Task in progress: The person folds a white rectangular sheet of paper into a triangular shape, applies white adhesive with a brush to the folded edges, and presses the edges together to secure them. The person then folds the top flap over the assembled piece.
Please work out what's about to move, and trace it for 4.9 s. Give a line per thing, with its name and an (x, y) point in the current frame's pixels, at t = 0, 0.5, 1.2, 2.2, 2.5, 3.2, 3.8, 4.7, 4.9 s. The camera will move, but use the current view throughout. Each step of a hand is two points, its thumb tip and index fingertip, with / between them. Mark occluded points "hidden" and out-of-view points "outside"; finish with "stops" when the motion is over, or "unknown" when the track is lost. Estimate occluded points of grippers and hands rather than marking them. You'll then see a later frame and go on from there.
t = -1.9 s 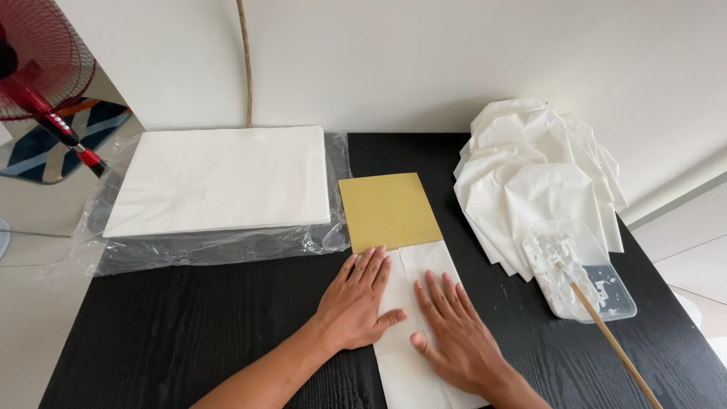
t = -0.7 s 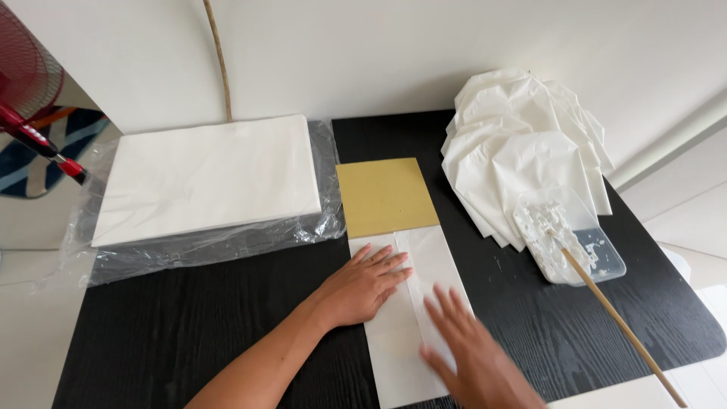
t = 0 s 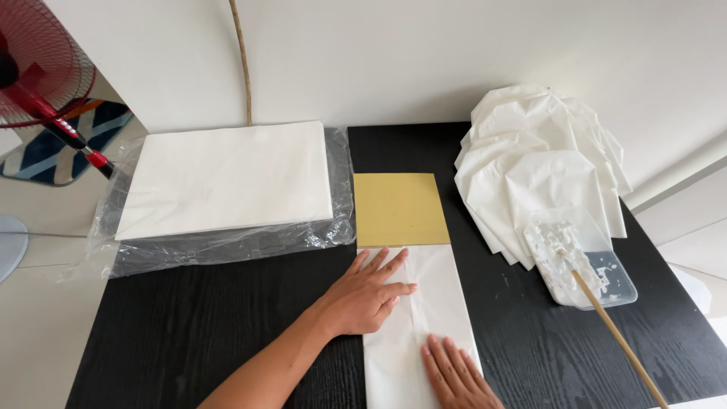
left hand: (395, 299)/(416, 289) (401, 299)/(406, 264) (388, 285)/(399, 253) (372, 382)/(380, 326) outside/(382, 323) outside/(413, 348) (388, 356)/(399, 322) (397, 317)/(393, 316) (401, 310)/(392, 313)
right hand: (432, 390)/(426, 347) (420, 292)/(416, 256) unknown

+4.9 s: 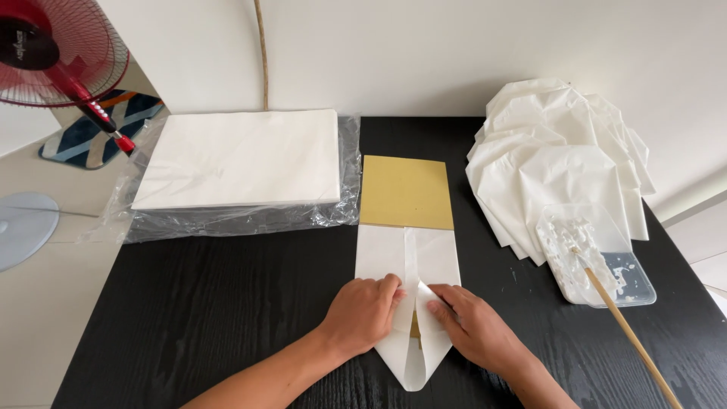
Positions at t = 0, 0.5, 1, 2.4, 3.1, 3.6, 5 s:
folded white paper sheet: (409, 301) (409, 298) (408, 292) stops
left hand: (401, 294)/(392, 296) (398, 276)/(389, 284) (391, 286)/(398, 287) (408, 314)/(405, 263) (416, 343)/(420, 299) (423, 352)/(420, 296) (398, 307)/(397, 302)
right hand: (430, 304)/(422, 294) (426, 290)/(428, 272) (421, 283)/(430, 276) (415, 266)/(426, 269) (406, 261)/(432, 265) (419, 274)/(438, 281) (424, 296)/(429, 298)

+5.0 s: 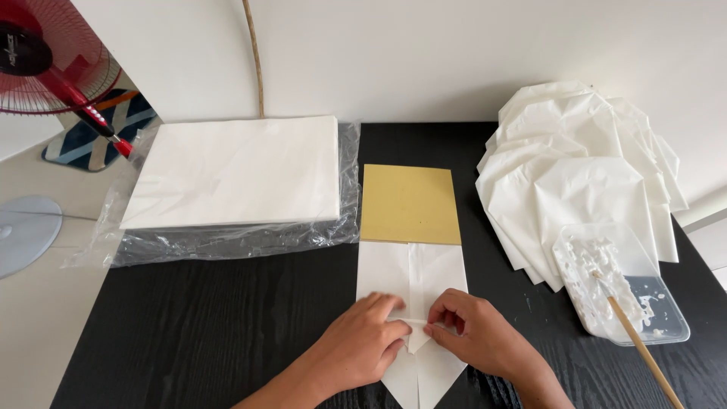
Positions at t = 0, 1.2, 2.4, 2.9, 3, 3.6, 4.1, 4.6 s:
left hand: (401, 340)/(400, 334) (397, 343)/(402, 344) (401, 360)/(413, 343) (401, 390)/(416, 348) (401, 387)/(416, 348) (399, 356)/(407, 321) (393, 323)/(399, 298) (402, 323)/(408, 300)
right hand: (429, 327)/(435, 329) (438, 333)/(425, 336) (431, 326)/(434, 322) (421, 345)/(432, 323) (422, 345)/(432, 323) (425, 346)/(425, 328) (441, 324)/(438, 310) outside

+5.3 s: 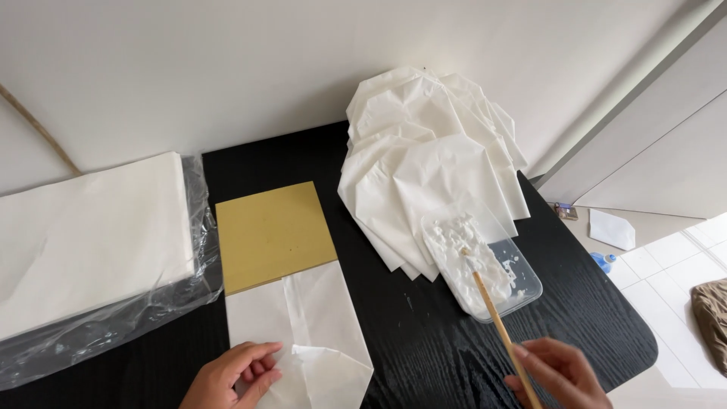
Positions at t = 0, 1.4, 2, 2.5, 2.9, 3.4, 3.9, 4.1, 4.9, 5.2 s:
folded white paper sheet: (300, 339) (298, 331) (305, 344) (308, 362) stops
wooden glue brush: (504, 336) (614, 318) (538, 288) (332, 368) (316, 396) (309, 397) (317, 388) (327, 379) (343, 382) (352, 382)
left hand: (278, 375)/(281, 350) (278, 372)/(282, 348) (285, 367)/(283, 342) (276, 379)/(276, 373) (267, 378)/(272, 368) (265, 390)/(271, 363) (265, 391)/(271, 361) (269, 392)/(274, 357) (281, 390)/(283, 366) (282, 390)/(283, 363)
right hand: (509, 379)/(512, 343) (637, 319)/(615, 313) (641, 261)/(608, 276) (403, 306)/(412, 302) (375, 345)/(390, 326) (357, 349)/(370, 335) (358, 337)/(370, 334) (369, 327)/(378, 324) (379, 334)/(390, 322) (379, 338)/(393, 328)

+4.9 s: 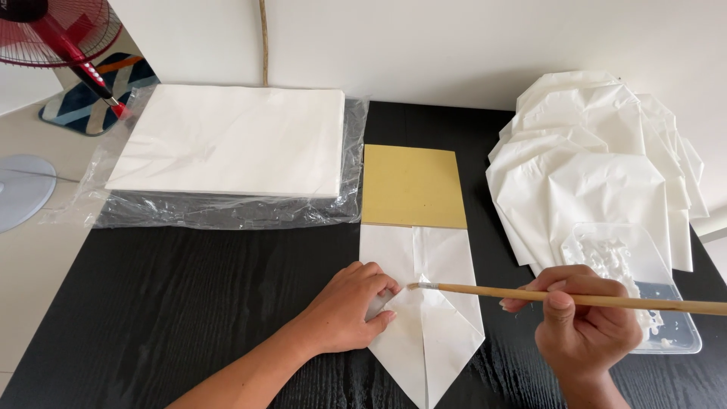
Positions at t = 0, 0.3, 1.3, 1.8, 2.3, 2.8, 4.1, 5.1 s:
wooden glue brush: (570, 299) (576, 302) (593, 283) (596, 277) (585, 261) (594, 259) (607, 264) (611, 268)
right hand: (557, 290)/(559, 288) (553, 295)/(559, 295) (577, 276)/(571, 278) (583, 265)/(571, 271) (583, 240)/(572, 257) (594, 239)/(577, 256) (604, 242)/(593, 261) (602, 255)/(595, 265)

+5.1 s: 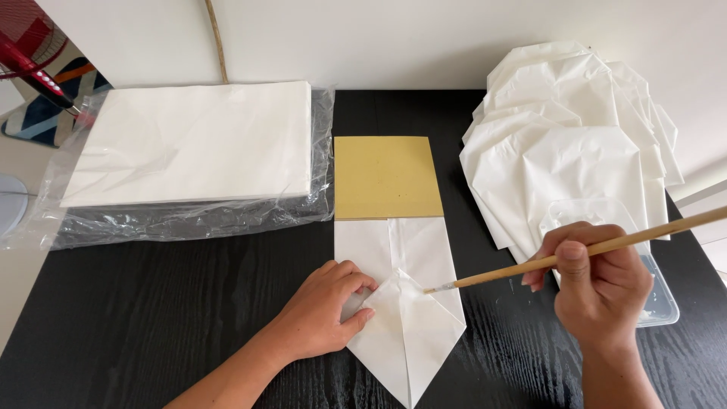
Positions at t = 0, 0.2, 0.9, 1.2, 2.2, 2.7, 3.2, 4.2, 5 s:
wooden glue brush: (579, 252) (575, 252) (566, 239) (572, 240) (565, 240) (562, 239) (694, 319) (634, 339) (634, 339)
right hand: (569, 240)/(563, 250) (609, 238)/(590, 229) (572, 230)/(569, 226) (578, 233)/(575, 227) (565, 233)/(566, 228) (566, 232)/(566, 230) outside (625, 400)/(683, 392) (412, 329)/(402, 280)

